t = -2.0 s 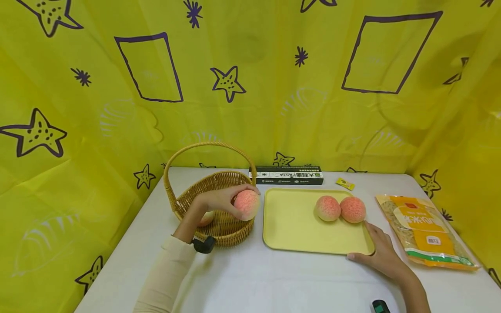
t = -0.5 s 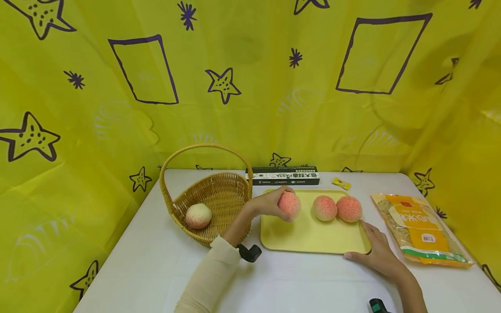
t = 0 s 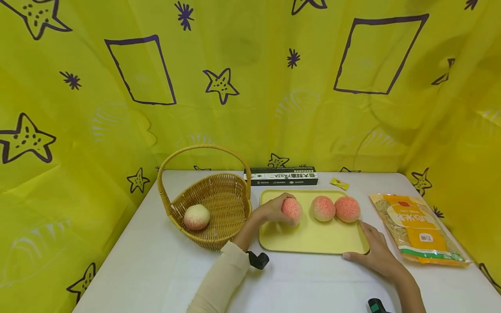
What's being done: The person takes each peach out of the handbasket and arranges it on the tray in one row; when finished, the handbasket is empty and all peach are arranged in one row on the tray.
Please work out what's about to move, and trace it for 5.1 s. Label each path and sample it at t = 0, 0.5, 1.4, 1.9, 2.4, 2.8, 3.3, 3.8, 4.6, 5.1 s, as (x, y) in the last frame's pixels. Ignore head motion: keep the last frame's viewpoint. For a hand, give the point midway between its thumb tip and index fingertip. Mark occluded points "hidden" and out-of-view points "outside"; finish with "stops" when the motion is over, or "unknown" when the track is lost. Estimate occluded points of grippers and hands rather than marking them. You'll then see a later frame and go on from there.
left hand: (299, 212) (301, 210) (304, 208) (302, 207) (301, 204) (299, 205) (289, 199) (247, 196) (210, 192) (211, 206)

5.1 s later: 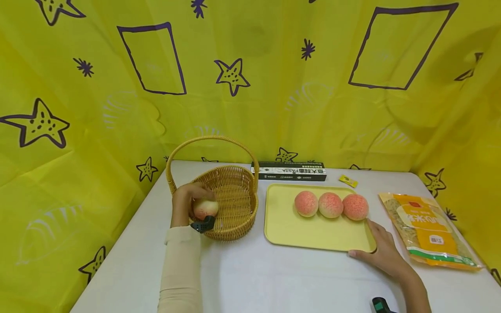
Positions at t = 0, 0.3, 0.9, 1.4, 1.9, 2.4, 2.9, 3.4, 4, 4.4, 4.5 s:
pink and cream peach: (205, 208) (205, 208) (207, 208) (207, 206) (210, 200) (214, 200) (221, 194) (231, 195) (242, 195) (250, 194) (254, 195)
left hand: (218, 198) (219, 202) (219, 204) (219, 199) (222, 194) (225, 196) (231, 191) (244, 191) (254, 193) (261, 191) (264, 191)

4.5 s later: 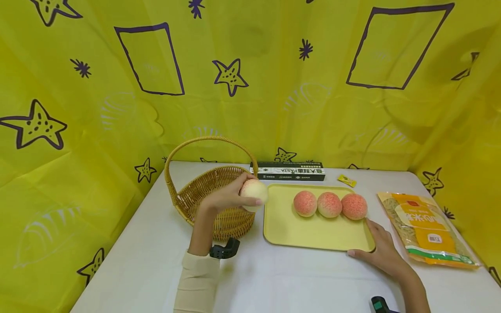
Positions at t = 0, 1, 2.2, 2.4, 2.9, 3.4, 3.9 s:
pink and cream peach: (253, 195) (277, 193) (279, 202) (279, 203) stops
left hand: (263, 192) (287, 187) (285, 202) stops

